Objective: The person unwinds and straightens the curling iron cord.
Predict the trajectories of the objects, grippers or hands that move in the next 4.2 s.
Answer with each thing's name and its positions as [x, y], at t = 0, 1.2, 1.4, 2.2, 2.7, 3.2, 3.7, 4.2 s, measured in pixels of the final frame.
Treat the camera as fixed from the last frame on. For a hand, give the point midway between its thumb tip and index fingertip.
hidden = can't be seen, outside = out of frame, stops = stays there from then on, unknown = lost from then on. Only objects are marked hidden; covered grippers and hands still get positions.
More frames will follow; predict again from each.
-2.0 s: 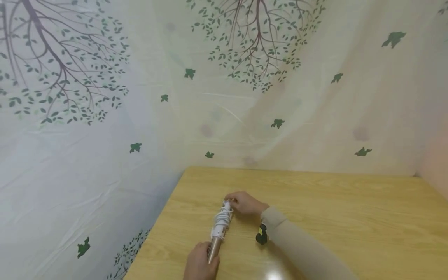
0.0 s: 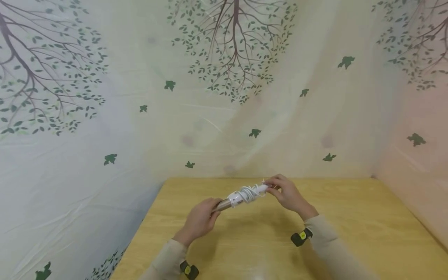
white and gold curling iron with cord: [238, 198] [254, 196] stops
left hand: [222, 208] [240, 201] stops
right hand: [265, 188] [289, 191] [292, 192] [297, 192] stops

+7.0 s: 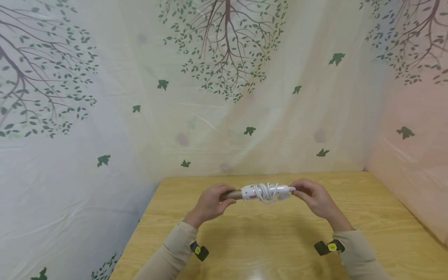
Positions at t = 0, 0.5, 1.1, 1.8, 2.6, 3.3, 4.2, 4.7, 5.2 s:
right hand: [292, 190] [292, 191] [297, 190] [282, 202] [265, 214] [264, 218] [274, 210] [281, 200] [288, 189]

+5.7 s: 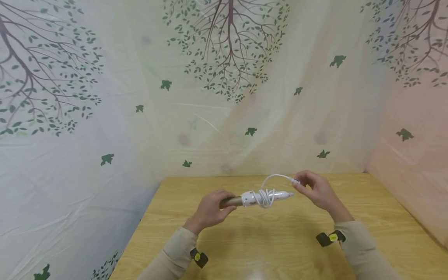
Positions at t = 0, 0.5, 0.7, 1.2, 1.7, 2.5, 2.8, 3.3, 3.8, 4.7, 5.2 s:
white and gold curling iron with cord: [253, 198] [252, 199] [251, 198] [249, 198] [248, 197] [245, 196] [243, 194] [240, 194] [240, 196] [243, 199] [242, 200]
left hand: [237, 203] [236, 203] [235, 203] [234, 203] [232, 202] [229, 201] [228, 200] [226, 200] [226, 201] [229, 205] [228, 204]
right hand: [295, 184] [297, 187] [297, 189] [299, 200] [303, 209] [309, 228] [311, 232] [314, 233] [318, 233] [319, 209] [315, 191]

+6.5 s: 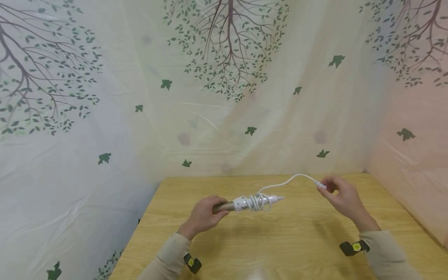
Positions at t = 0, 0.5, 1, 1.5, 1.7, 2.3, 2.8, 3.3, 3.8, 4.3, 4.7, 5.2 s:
right hand: [320, 187] [320, 200] [319, 219] [320, 225] [320, 225] [319, 221] [302, 211] [282, 211] [269, 216] [261, 221] [257, 224] [253, 224]

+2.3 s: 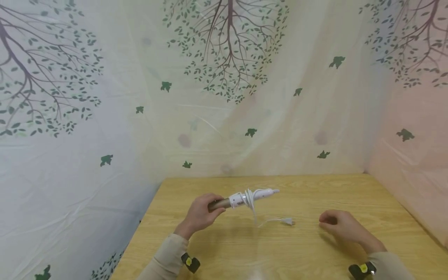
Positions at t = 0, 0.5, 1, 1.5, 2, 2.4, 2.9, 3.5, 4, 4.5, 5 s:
right hand: [319, 224] [301, 213] [282, 213] [268, 219] [260, 223] [256, 226] [252, 226] [253, 228] [260, 225] [269, 214] [275, 199]

